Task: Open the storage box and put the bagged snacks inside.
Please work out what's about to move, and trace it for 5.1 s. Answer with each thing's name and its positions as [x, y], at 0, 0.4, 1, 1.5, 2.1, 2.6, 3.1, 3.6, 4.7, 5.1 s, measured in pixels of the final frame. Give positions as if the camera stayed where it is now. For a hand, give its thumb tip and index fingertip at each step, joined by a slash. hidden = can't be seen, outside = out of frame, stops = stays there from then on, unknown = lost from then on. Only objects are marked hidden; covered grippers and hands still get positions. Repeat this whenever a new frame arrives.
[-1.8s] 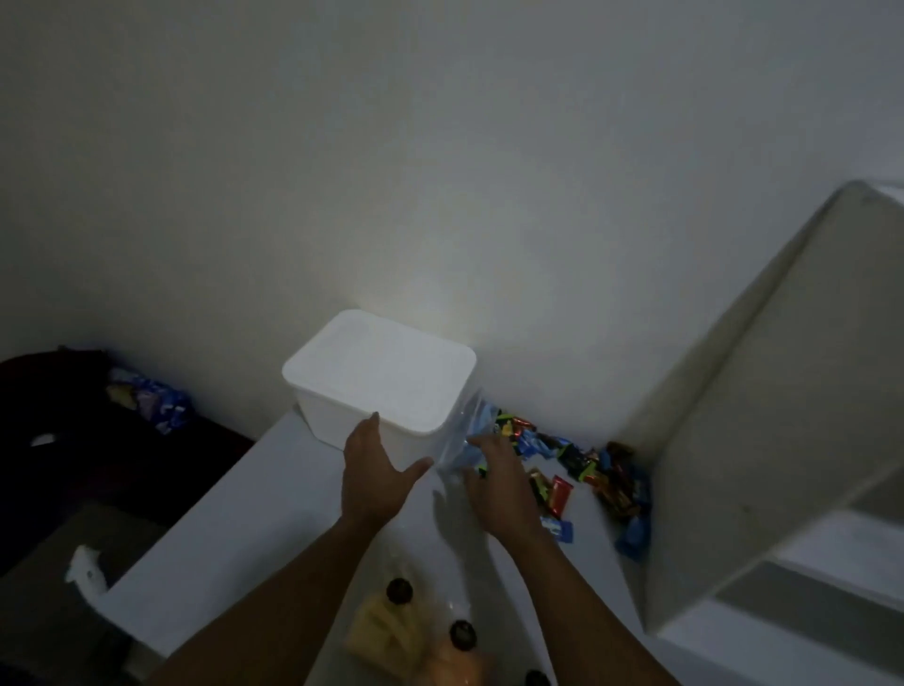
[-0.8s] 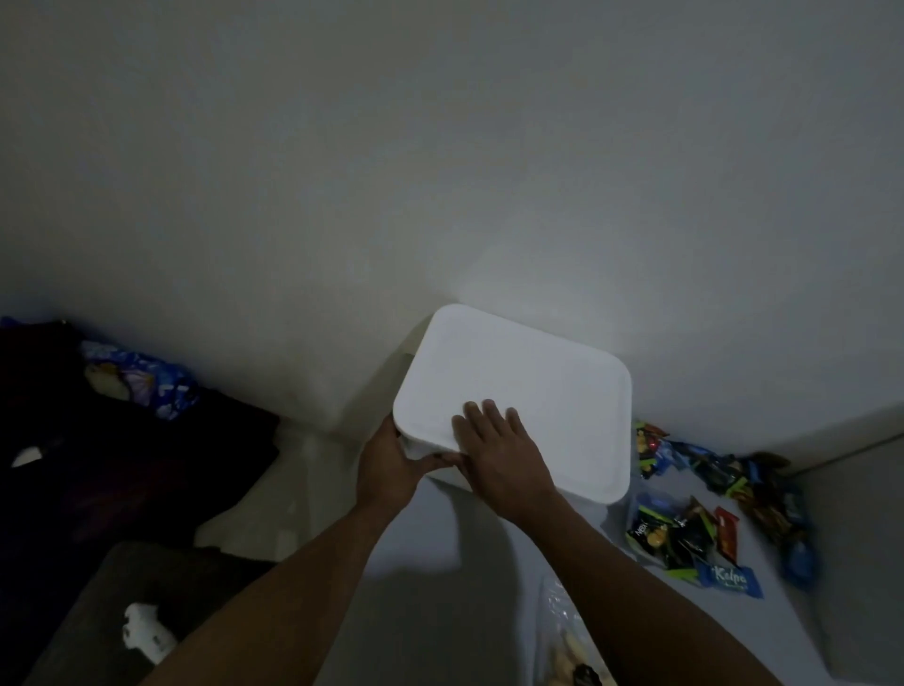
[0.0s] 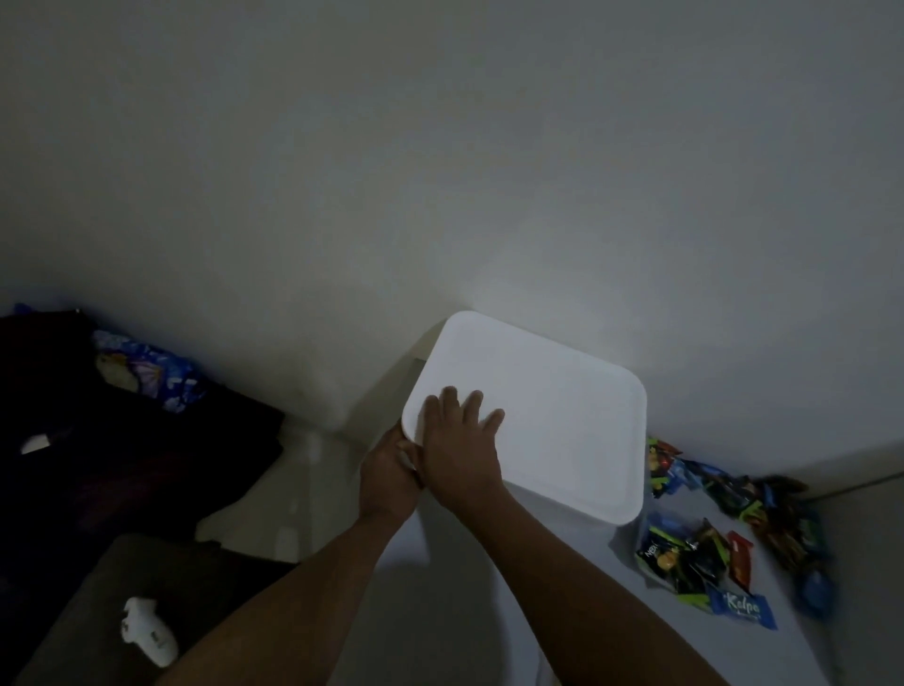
white storage box lid: [527, 416] [531, 413] [533, 417] [539, 412] [550, 388] [489, 496] [399, 670] [398, 673] [383, 656] [383, 656]
clear bag of pale yellow snacks: [577, 685] [577, 685] [577, 685] [577, 685] [577, 685] [577, 685] [577, 685] [577, 685] [564, 685] outside
left hand: [418, 453]/[419, 431] [463, 469]/[425, 426] [459, 478]/[436, 398] [470, 472]/[438, 362] [479, 475]/[436, 356] [421, 614]/[369, 465] outside/[295, 620] outside/[311, 642] outside/[618, 667] outside/[590, 683]
right hand: [409, 442]/[446, 418] [417, 408]/[456, 400] [504, 445]/[549, 403] [587, 466]/[642, 438] [599, 456]/[658, 416] [516, 622]/[590, 560] outside outside outside outside

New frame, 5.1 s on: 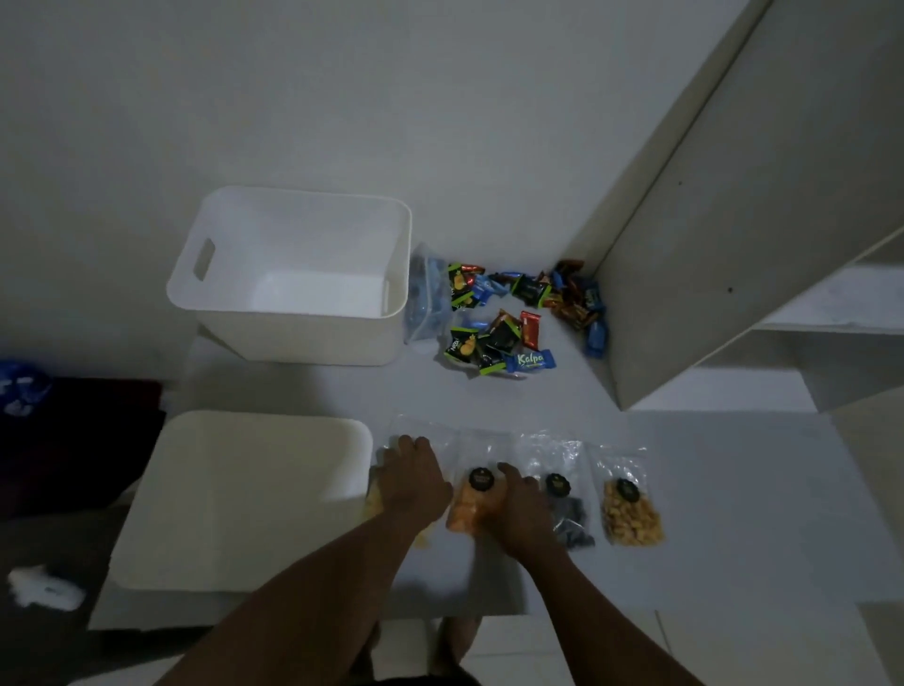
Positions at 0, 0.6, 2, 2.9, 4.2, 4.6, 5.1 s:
clear bag of pale yellow snacks: [407, 491] [431, 414] [343, 281] [378, 273] [371, 279] stops
clear bag of orange snacks: [477, 491] [488, 403] [362, 263] [396, 261] hidden hidden hidden
clear bag of dark snacks: [564, 502] [564, 502] [564, 502] [564, 502] [539, 509] [508, 509] [519, 425]
clear bag of golden snacks: [630, 504] [630, 504] [630, 504] [630, 504] [608, 498] [608, 501] [578, 392]
left hand: [448, 484]/[419, 453] [420, 394]/[413, 334] [306, 224]/[304, 230] [380, 257]/[395, 257] [599, 522]/[569, 490] [553, 525]/[532, 494] [540, 401]/[542, 403]
right hand: [470, 506]/[492, 470] [487, 410]/[487, 392] [355, 244]/[371, 268] [412, 247]/[416, 239] [638, 515]/[640, 505] [645, 519]/[630, 499] [620, 399]/[618, 362]

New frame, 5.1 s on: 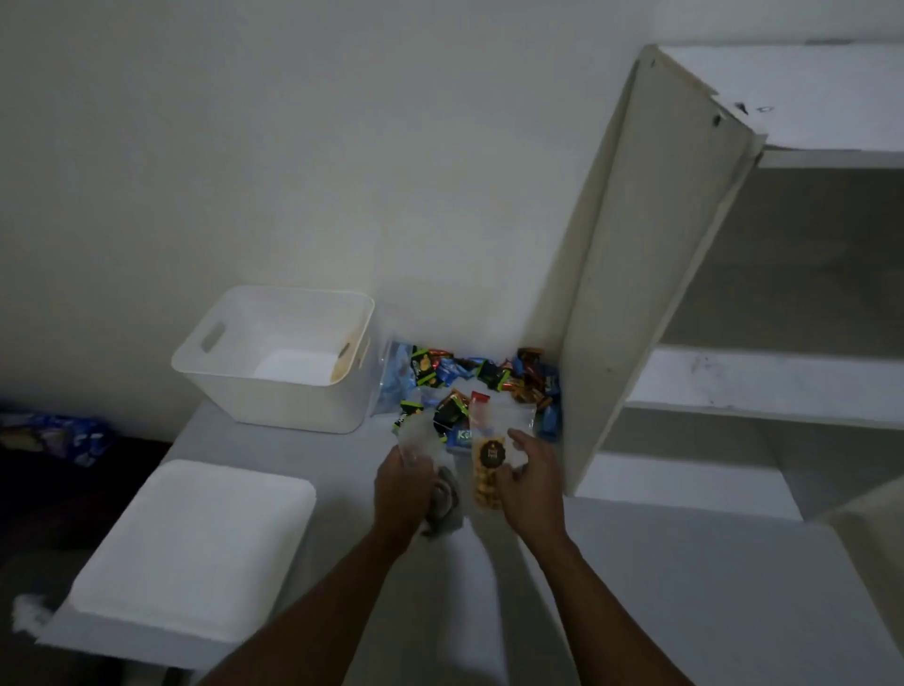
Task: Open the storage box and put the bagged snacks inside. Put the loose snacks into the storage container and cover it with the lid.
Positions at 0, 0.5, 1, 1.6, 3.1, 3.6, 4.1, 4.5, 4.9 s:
clear bag of dark snacks: [435, 491] [289, 332] [263, 343] [294, 369] [324, 384] stops
clear bag of golden snacks: [493, 463] [344, 318] [276, 335] [313, 358] [340, 370] stops
clear container of blue packets: [395, 378] [395, 378] hidden hidden [393, 359] [396, 373] [398, 381] [403, 377] [404, 390]
clear container of blue and orange packets: [438, 416] [438, 416] [438, 416] [438, 416] [438, 416] [438, 416] [438, 416] [455, 404] [468, 381]
bunch of black, brown and blue snack packets: [455, 417] [455, 417] [455, 417] [455, 417] [448, 413] [468, 411] [508, 390] [516, 408] [516, 408]
left hand: [425, 460]/[428, 462] [280, 305]/[297, 306] [261, 313]/[255, 325] [300, 339]/[310, 349] [405, 372]/[398, 356] [411, 383]/[392, 368] [419, 386]/[404, 381] [432, 387]/[401, 374] [429, 387]/[392, 373]
right hand: [506, 465]/[508, 430] [378, 303]/[395, 261] [293, 322]/[303, 314] [311, 360]/[321, 352] [420, 419]/[435, 391] [435, 425]/[445, 388] [493, 385]/[499, 362] [459, 433]/[457, 386] [457, 373]/[475, 363]

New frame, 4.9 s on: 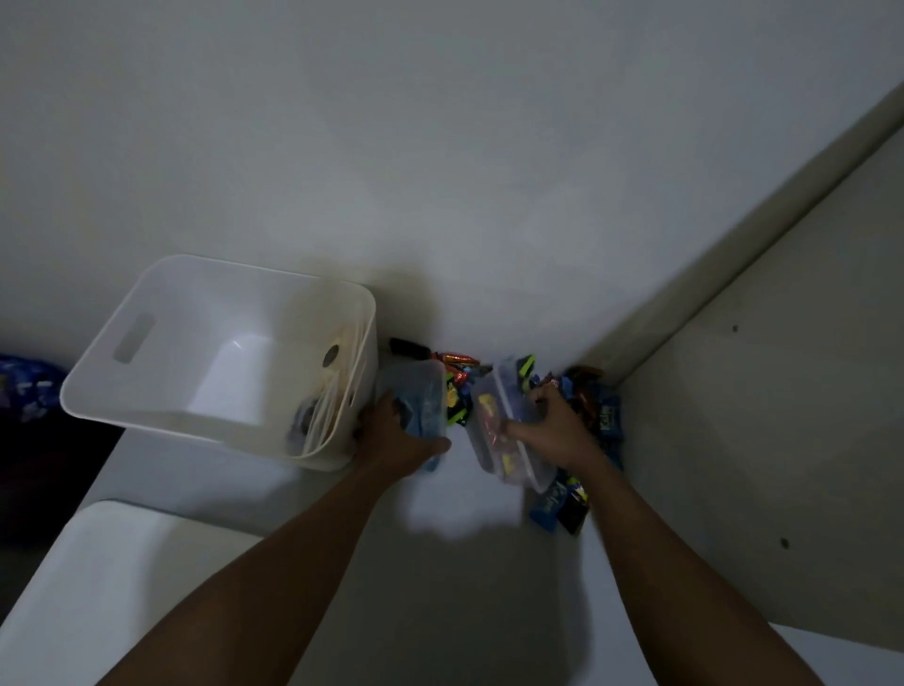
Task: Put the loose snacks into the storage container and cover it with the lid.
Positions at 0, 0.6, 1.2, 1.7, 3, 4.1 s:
clear container of blue packets: [414, 407] [407, 477] [375, 615] [346, 642] [192, 316] [240, 378]
clear container of blue and orange packets: [506, 426] [507, 445] [406, 620] [361, 629] [177, 291] [230, 364]
left hand: [454, 442]/[399, 396] [438, 555]/[389, 464] [322, 640]/[327, 609] outside/[309, 618] [114, 383]/[76, 239] [208, 400]/[219, 356]
right hand: [495, 427]/[519, 404] [505, 425]/[515, 424] [344, 631]/[442, 581] [327, 677]/[395, 626] [145, 379]/[214, 273] [225, 348]/[267, 331]

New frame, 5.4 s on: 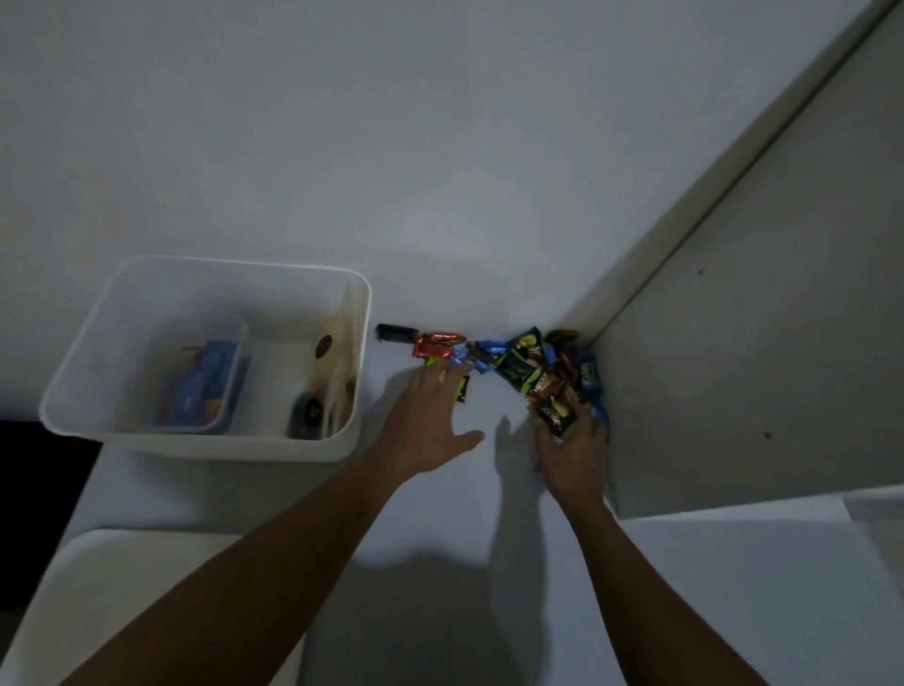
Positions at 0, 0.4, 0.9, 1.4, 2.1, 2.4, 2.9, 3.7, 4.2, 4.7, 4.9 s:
bunch of black, brown and blue snack packets: [554, 405] [554, 410] [540, 397] [540, 391] [543, 363] [493, 283] [301, 300] [290, 339] [284, 361] stops
bunch of black-green and blue snack packets: [455, 375] [455, 375] [453, 379] [453, 383] [453, 395] [400, 354] [273, 367] [275, 402] [276, 422] stops
bunch of red and blue snack packets: [442, 345] [442, 345] [442, 345] [442, 345] [442, 345] [442, 345] [442, 345] [442, 345] [442, 345] [463, 359] [468, 362]
bunch of black-green and red snack packets: [548, 361] [548, 361] [548, 361] [548, 361] [548, 361] [548, 361] [548, 361] [548, 361] [534, 361] [523, 375] [518, 377]
left hand: [484, 433]/[463, 361] [477, 445]/[434, 356] [477, 387]/[456, 352] [464, 388]/[456, 373] [474, 401]/[462, 394] [422, 354]/[407, 357] [291, 369]/[250, 391] [306, 322]/[284, 312] [480, 406]/[445, 319] [478, 422]/[449, 343] [487, 424]/[475, 342]
right hand: [537, 425]/[569, 412] [527, 450]/[569, 393] [512, 400]/[535, 373] [528, 388]/[535, 374] [535, 379]/[548, 357] [490, 308]/[500, 281] [287, 317]/[300, 298] [342, 243]/[350, 254] [537, 355]/[562, 343] [519, 369]/[541, 362] [506, 383]/[529, 342]

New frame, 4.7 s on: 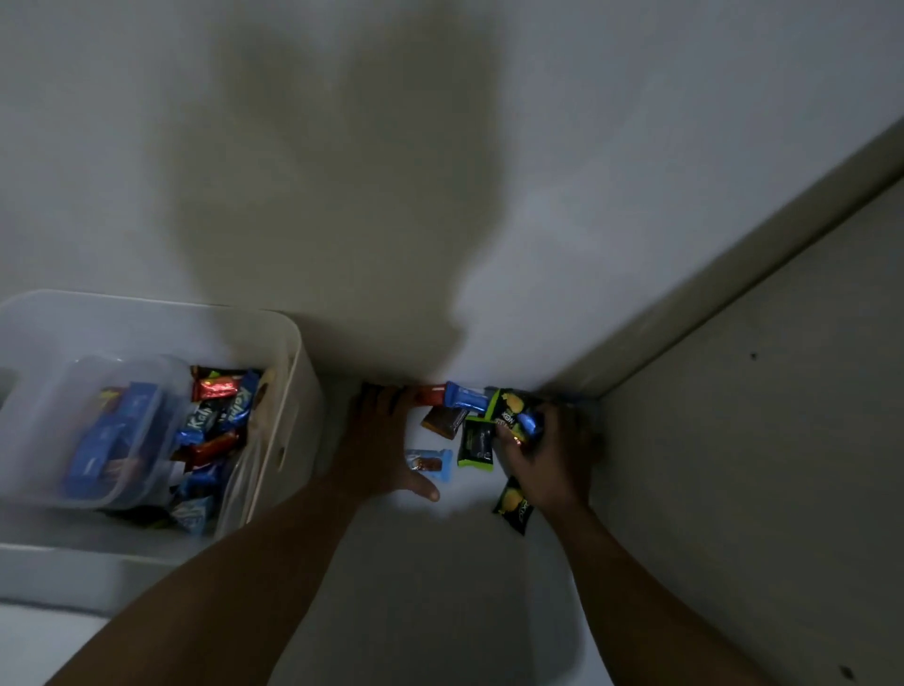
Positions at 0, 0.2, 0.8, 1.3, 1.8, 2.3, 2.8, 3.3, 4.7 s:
bunch of red and blue snack packets: [438, 407] [443, 411] [429, 448] [437, 459] [429, 462] [429, 472] [424, 471] [410, 473] [359, 471]
bunch of black-green and red snack packets: [514, 426] [506, 429] [497, 467] [503, 472] [522, 483] [506, 503] [500, 482] [470, 494] [506, 421]
left hand: [441, 499]/[419, 389] [452, 503]/[449, 390] [448, 488]/[441, 436] [474, 499]/[453, 452] [438, 486]/[431, 451] [438, 499]/[428, 464] [438, 496]/[425, 466] [425, 492]/[412, 460] [372, 502]/[350, 476]
right hand: [502, 429]/[534, 418] [484, 447]/[519, 392] [476, 496]/[482, 444] [480, 493]/[486, 445] [508, 499]/[507, 459] [469, 560]/[486, 487] [499, 494]/[500, 465] [458, 516]/[456, 484] [477, 409]/[483, 397]

